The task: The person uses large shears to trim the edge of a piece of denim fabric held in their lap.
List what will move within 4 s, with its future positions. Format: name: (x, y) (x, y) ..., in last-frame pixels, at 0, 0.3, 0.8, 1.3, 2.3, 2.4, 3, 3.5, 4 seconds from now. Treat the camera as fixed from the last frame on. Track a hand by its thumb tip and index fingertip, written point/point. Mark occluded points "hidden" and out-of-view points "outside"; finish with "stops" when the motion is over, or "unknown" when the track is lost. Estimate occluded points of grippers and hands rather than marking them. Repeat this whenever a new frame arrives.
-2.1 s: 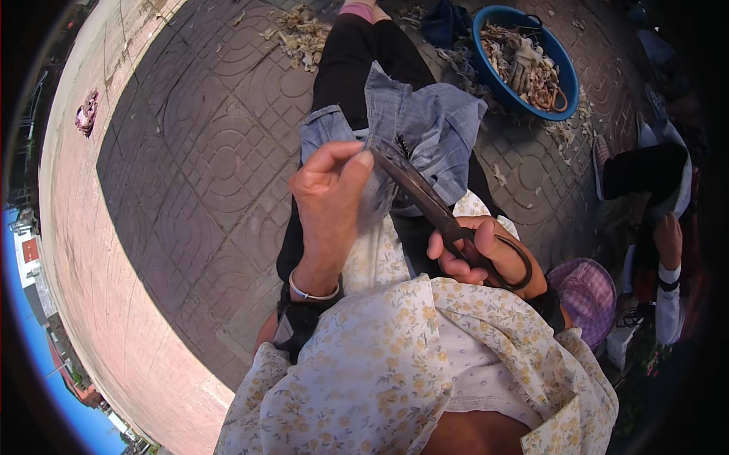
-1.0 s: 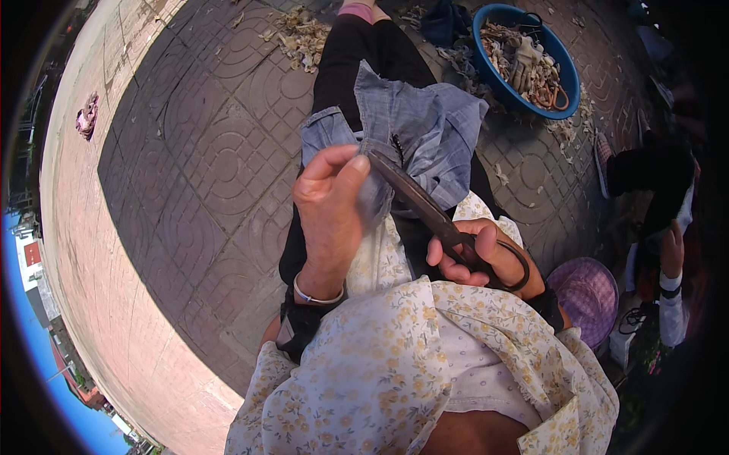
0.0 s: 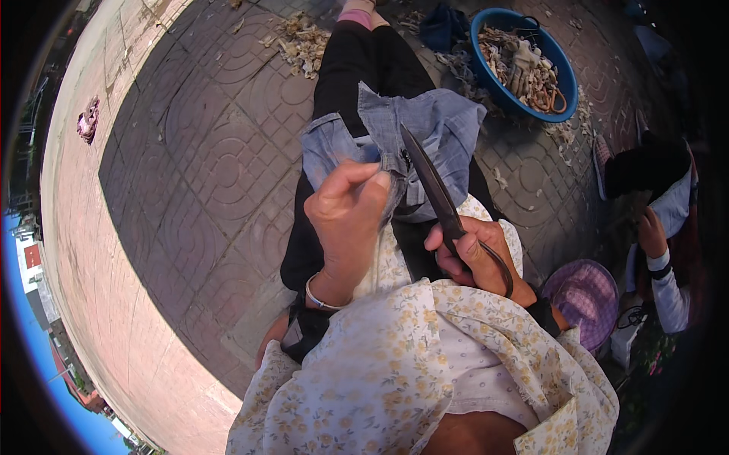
large dark metal shears: (449, 221) (452, 208) (454, 225) (447, 233) (439, 241) (439, 241) (495, 169) (449, 234) (441, 238)
blue denim fabric: (399, 146) (398, 150) (398, 148) (398, 148) (397, 151) (397, 151) (392, 165) (393, 147) (393, 149)
left hand: (379, 179)/(376, 166) (365, 179)/(368, 168) (368, 175)/(370, 162) (365, 173)/(366, 159) (372, 180)/(369, 168) (371, 180)/(369, 168) (413, 212)/(415, 199) (350, 178)/(358, 158) (351, 181)/(359, 160)
right hand: (471, 244)/(434, 246) (511, 231)/(436, 233) (506, 235)/(444, 257) (492, 233)/(442, 267) (462, 255)/(430, 273) (463, 256)/(430, 273) (540, 164)/(473, 192) (495, 231)/(440, 268) (490, 233)/(438, 273)

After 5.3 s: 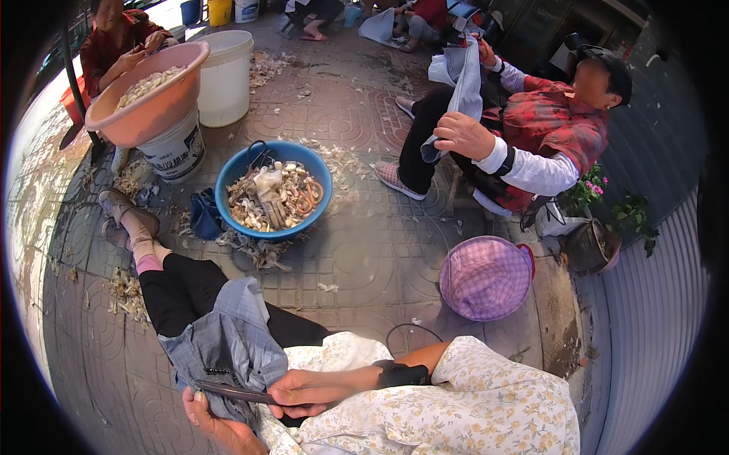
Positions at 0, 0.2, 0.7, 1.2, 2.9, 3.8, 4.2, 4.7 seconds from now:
large dark metal shears: (268, 398) (258, 400) (256, 400) (254, 399) (250, 379) (267, 377) (282, 391) (282, 393)
blue denim fabric: (226, 350) (221, 354) (219, 350) (219, 346) (226, 345) (225, 360) (219, 365) (217, 365)
left hand: (194, 397)/(188, 387) (191, 393)/(185, 384) (196, 395)/(190, 388) (201, 392)/(187, 386) (192, 392)/(183, 383) (219, 398)/(211, 388) (217, 394)/(211, 383) (215, 392)/(209, 383)
right hand: (274, 393)/(286, 418) (267, 407)/(278, 418) (265, 403)/(278, 417) (262, 410)/(282, 415) (248, 387)/(266, 403) (274, 374)/(283, 395) (299, 386)/(311, 405) (296, 386)/(310, 406)

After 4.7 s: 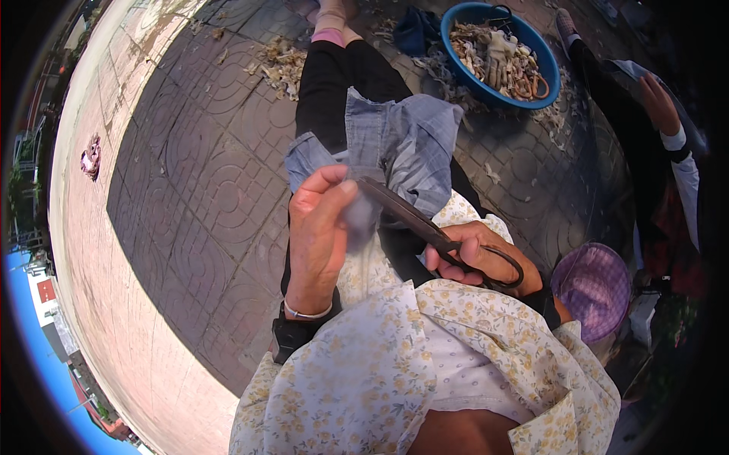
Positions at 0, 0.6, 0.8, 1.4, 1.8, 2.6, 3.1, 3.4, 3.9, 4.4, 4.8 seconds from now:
large dark metal shears: (436, 237) (435, 235) (433, 234) (433, 235) (434, 234) (433, 232) (428, 228) stops
blue denim fabric: (379, 157) (378, 155) (375, 154) (375, 154) (375, 154) (367, 152) stops
left hand: (350, 185)/(350, 171) (350, 185)/(350, 171) (350, 182)/(354, 169) (352, 183)/(354, 169) (349, 181)/(353, 168) (354, 182)/(356, 165) (346, 179)/(352, 171) (336, 180)/(339, 168) (331, 186)/(335, 170) (333, 186)/(339, 176) (343, 188)/(339, 176)
right hand: (474, 242)/(440, 271) (476, 234)/(439, 269) (473, 239)/(436, 269) (473, 232)/(436, 269) (475, 230)/(435, 268) (448, 269)/(434, 256) (482, 244)/(429, 264) (450, 274)/(422, 248) (465, 265)/(426, 258) (467, 256)/(427, 262) (467, 247)/(429, 260)

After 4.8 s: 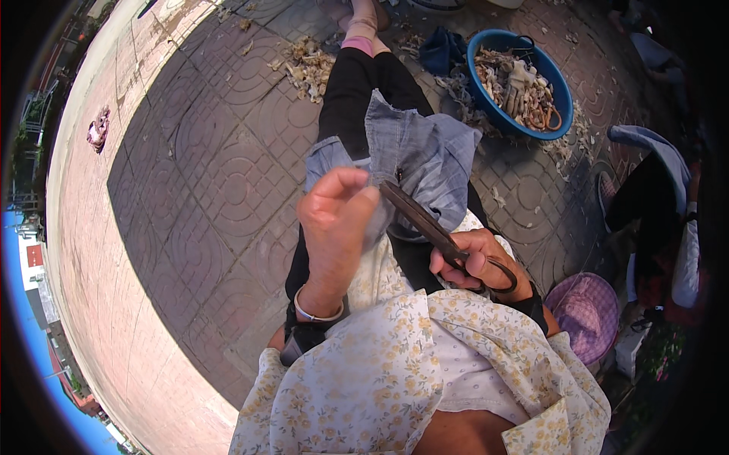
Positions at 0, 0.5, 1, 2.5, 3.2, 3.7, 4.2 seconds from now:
large dark metal shears: (443, 241) (458, 219) (442, 244) (439, 242) (436, 239) (438, 232) (449, 236)
left hand: (372, 193)/(370, 181) (377, 200)/(380, 188) (360, 192)/(367, 178) (366, 187)/(371, 174) (368, 181)/(370, 168) (391, 201)/(395, 191) (353, 193)/(355, 177)
right hand: (484, 260)/(443, 272) (483, 248)/(447, 252) (485, 258)/(446, 278) (470, 255)/(437, 275) (468, 254)/(432, 267) (460, 246)/(432, 261) (483, 251)/(442, 267)

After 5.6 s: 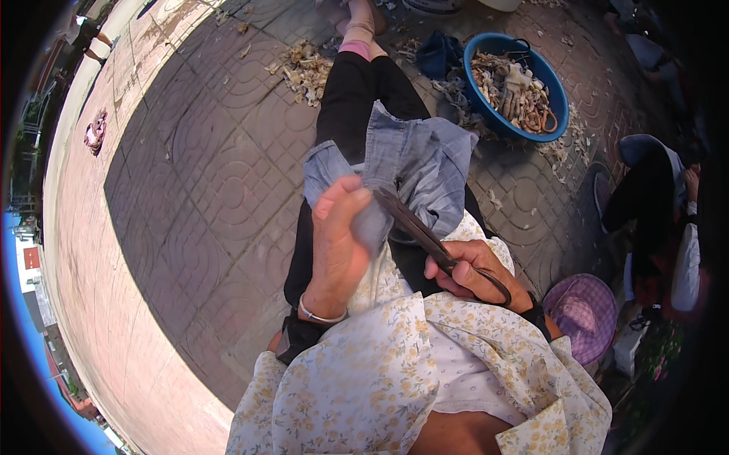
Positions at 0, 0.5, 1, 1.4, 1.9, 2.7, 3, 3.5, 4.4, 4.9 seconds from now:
large dark metal shears: (435, 249) (434, 250) (455, 225) (446, 248) (445, 247) (445, 252) (444, 246) (441, 248) (448, 252) (449, 259)
blue denim fabric: (394, 168) (393, 172) (394, 177) (394, 175) (394, 174) (393, 179) (394, 173) (393, 171) (394, 174) (405, 181)
right hand: (462, 267)/(436, 281) (448, 272)/(431, 276) (489, 243)/(445, 256) (480, 264)/(449, 282) (478, 258)/(450, 282) (482, 256)/(450, 288) (483, 248)/(449, 283) (468, 259)/(440, 282) (486, 259)/(448, 282) (482, 260)/(451, 296)

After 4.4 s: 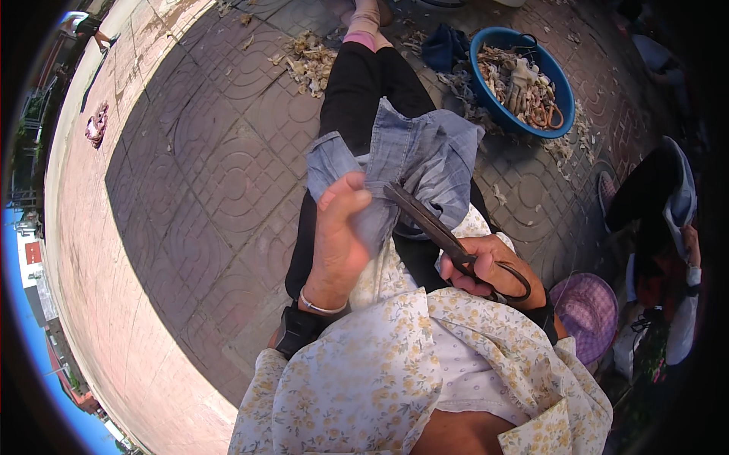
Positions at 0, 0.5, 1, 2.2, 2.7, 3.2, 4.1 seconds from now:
blue denim fabric: (398, 166) (409, 173) (412, 162) (413, 165) (424, 165) stops
left hand: (361, 195)/(372, 180) (355, 200)/(363, 182) (339, 195)/(342, 175) (349, 223)/(349, 212) (365, 225)/(364, 215) (378, 225)/(379, 218) (382, 225)/(381, 214)
right hand: (491, 255)/(452, 278) (488, 256)/(455, 292) (471, 242)/(442, 283) (456, 243)/(437, 280) stops

